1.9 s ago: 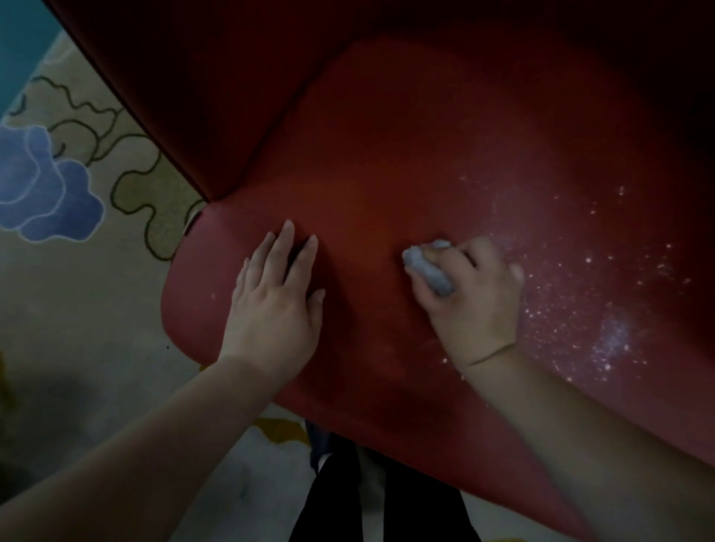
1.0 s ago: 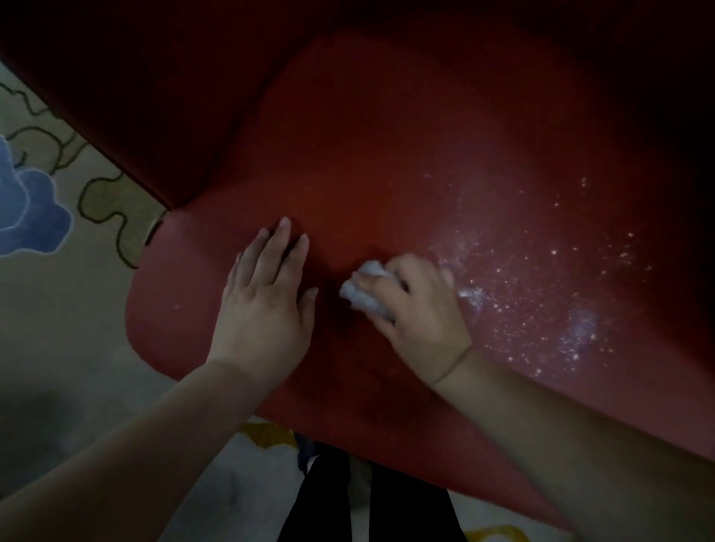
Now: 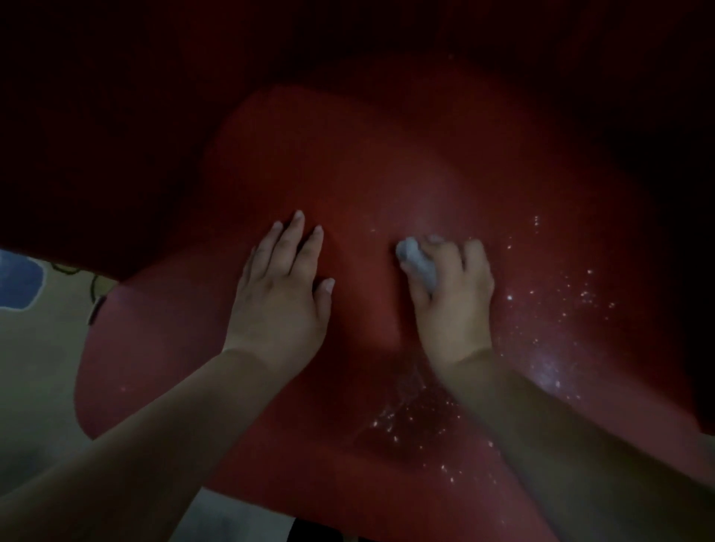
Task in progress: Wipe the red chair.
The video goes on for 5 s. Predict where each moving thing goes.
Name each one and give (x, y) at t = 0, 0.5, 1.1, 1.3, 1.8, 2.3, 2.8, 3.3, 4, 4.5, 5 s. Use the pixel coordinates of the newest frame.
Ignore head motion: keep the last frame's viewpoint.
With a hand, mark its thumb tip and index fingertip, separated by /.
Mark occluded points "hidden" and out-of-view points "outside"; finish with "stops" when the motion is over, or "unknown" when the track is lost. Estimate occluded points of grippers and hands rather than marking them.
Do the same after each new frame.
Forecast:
crumpled light gray cloth: (418, 263) (401, 237) (483, 200) (462, 255) (507, 231) (583, 259) (575, 307) (467, 298) (462, 320) (382, 344) (403, 332)
left hand: (328, 277)/(314, 223) (338, 243)/(328, 197) (398, 224)/(388, 177) (413, 228)/(405, 180) (437, 231)/(432, 182) (432, 242)/(434, 192) (445, 251)/(450, 204) (385, 272)/(392, 220) (333, 324)/(340, 267) (327, 349)/(334, 292) (294, 385)/(299, 326)
right hand: (404, 266)/(421, 245) (398, 246)/(406, 218) (477, 203)/(488, 186) (459, 259)/(461, 241) (503, 233)/(506, 212) (574, 264)/(590, 242) (558, 311)/(569, 290) (462, 306)/(468, 282) (457, 328)/(469, 304) (376, 347)/(385, 321) (399, 337)/(410, 313)

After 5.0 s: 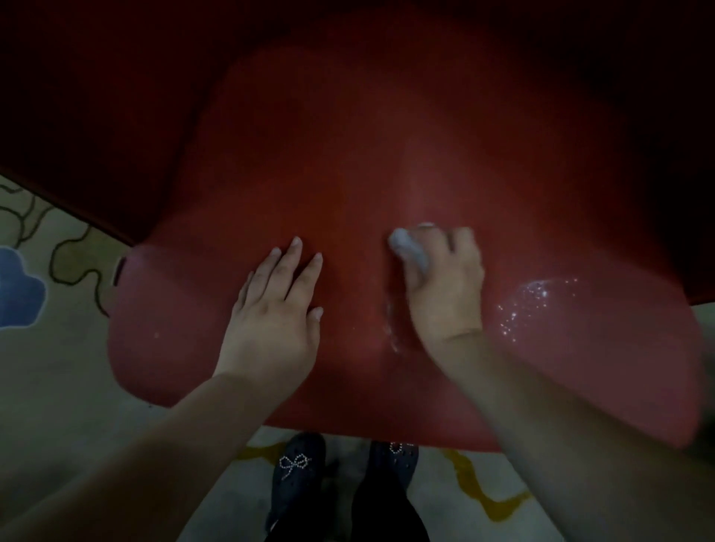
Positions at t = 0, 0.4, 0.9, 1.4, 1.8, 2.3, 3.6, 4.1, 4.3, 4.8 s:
crumpled light gray cloth: (410, 248) (398, 263) (417, 305) (416, 343) (466, 338) (483, 346) (534, 296) (510, 321) (516, 256) (391, 302)
left hand: (318, 305)/(315, 251) (302, 318)/(302, 264) (288, 340)/(288, 285) (284, 338)/(272, 283) (332, 337)/(324, 279) (426, 328)/(422, 270) (462, 290)/(458, 240) (447, 288)/(453, 243) (416, 272)/(415, 226) (342, 302)/(335, 251)
right hand: (407, 253)/(413, 230) (393, 268)/(403, 245) (409, 310)/(422, 284) (405, 354)/(415, 322) (453, 345)/(462, 317) (470, 349)/(464, 332) (519, 301)/(521, 275) (496, 322)/(505, 296) (513, 269)/(511, 245) (385, 319)/(383, 285)

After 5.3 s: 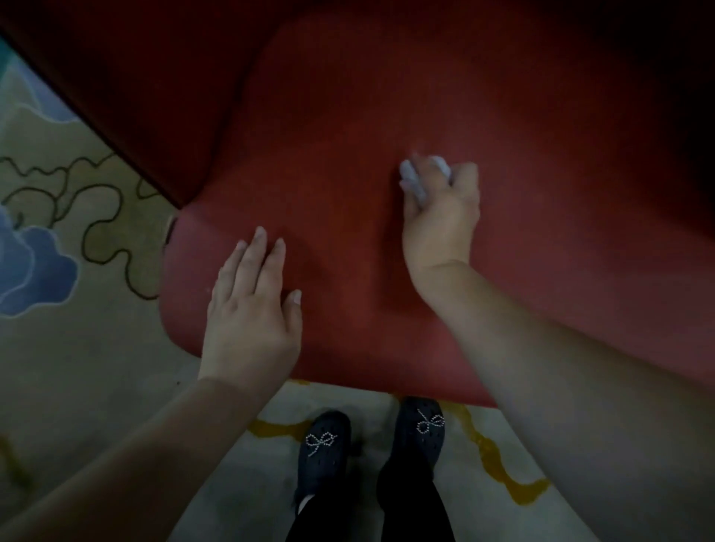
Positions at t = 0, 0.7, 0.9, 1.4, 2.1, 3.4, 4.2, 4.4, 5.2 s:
crumpled light gray cloth: (422, 179) (276, 231) (348, 295) (562, 183) hidden hidden hidden outside hidden
left hand: (293, 292)/(277, 243) (228, 312)/(195, 265) (231, 314)/(204, 263) (201, 246)/(180, 153) unknown
right hand: (413, 183)/(413, 151) (271, 242)/(265, 217) (357, 310)/(326, 282) (534, 171)/(541, 116) unknown

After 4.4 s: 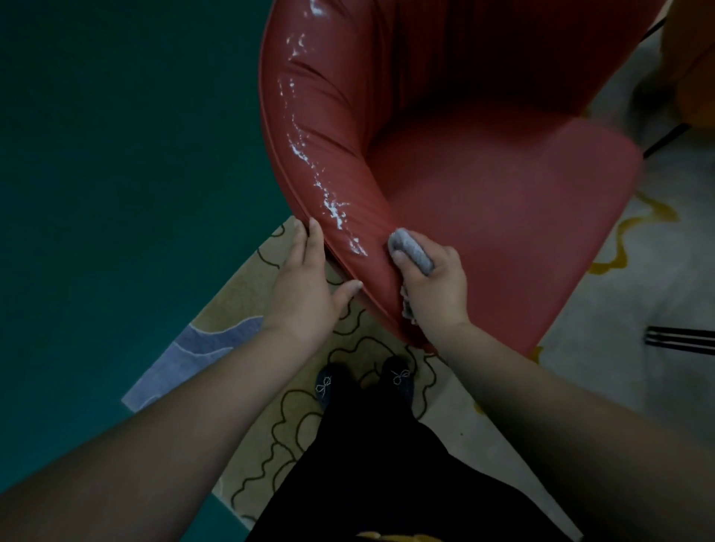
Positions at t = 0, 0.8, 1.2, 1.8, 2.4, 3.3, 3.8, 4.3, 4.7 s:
crumpled light gray cloth: (410, 256) (378, 246) (364, 234) (353, 231) (330, 181) (335, 186) (321, 170) (302, 119) (299, 112)
left hand: (362, 276)/(309, 210) (362, 276)/(306, 204) (359, 276)/(296, 205) (355, 276)/(295, 206) (361, 280)/(296, 203) (321, 215)/(262, 155) (309, 187)/(252, 120) (298, 175)/(254, 98) (300, 173)/(255, 96)
right hand: (395, 250)/(399, 229) (365, 248)/(366, 218) (354, 240)/(348, 211) (349, 242)/(332, 212) (321, 191)/(312, 163) (332, 202)/(313, 171) (318, 186)/(294, 155) (301, 133)/(283, 103) (296, 108)/(291, 80)

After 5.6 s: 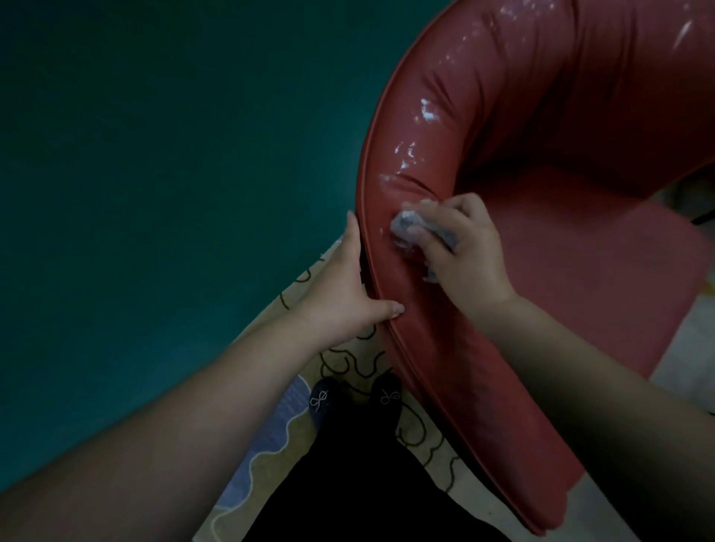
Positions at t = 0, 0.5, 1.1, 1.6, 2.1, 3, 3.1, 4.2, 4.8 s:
crumpled light gray cloth: (419, 231) (414, 205) (434, 253) (457, 266) (415, 299) (414, 270) (429, 318) (425, 230) (411, 173)
left hand: (407, 306)/(350, 204) (405, 307)/(351, 206) (401, 305)/(350, 206) (397, 304)/(350, 207) (397, 302)/(349, 207) (379, 300)/(347, 212) (380, 300)/(350, 213) (378, 269)/(372, 203) (385, 216)/(383, 163)
right hand: (412, 226)/(411, 198) (404, 199)/(397, 176) (423, 258)/(420, 242) (442, 260)/(442, 246) (403, 303)/(400, 280) (404, 276)/(400, 253) (414, 328)/(406, 303) (412, 234)/(411, 212) (401, 180)/(405, 151)

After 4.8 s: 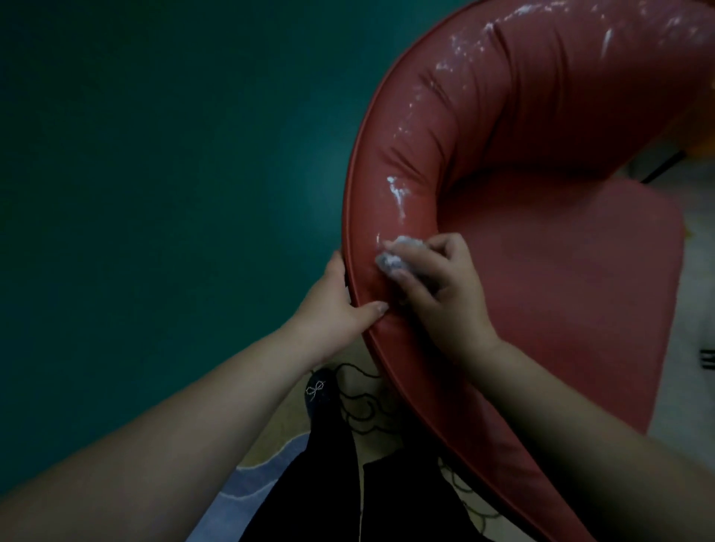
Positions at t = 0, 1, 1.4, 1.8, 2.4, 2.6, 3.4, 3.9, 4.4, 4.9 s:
crumpled light gray cloth: (401, 258) (391, 249) (389, 282) (403, 278) (405, 202) (439, 170) (427, 178) (422, 169) (426, 179) (414, 171)
left hand: (386, 302)/(367, 246) (386, 313)/(353, 236) (383, 324)/(354, 238) (385, 320)/(360, 238) (371, 258)/(341, 187) (362, 194)/(339, 163) stops
right hand: (393, 267)/(389, 238) (380, 262)/(376, 234) (376, 295)/(369, 274) (389, 290)/(384, 264) (401, 200)/(403, 177) (447, 144)/(450, 129) (415, 188)/(437, 164) (415, 177)/(425, 184) (412, 187)/(422, 152) (399, 176)/(411, 145)

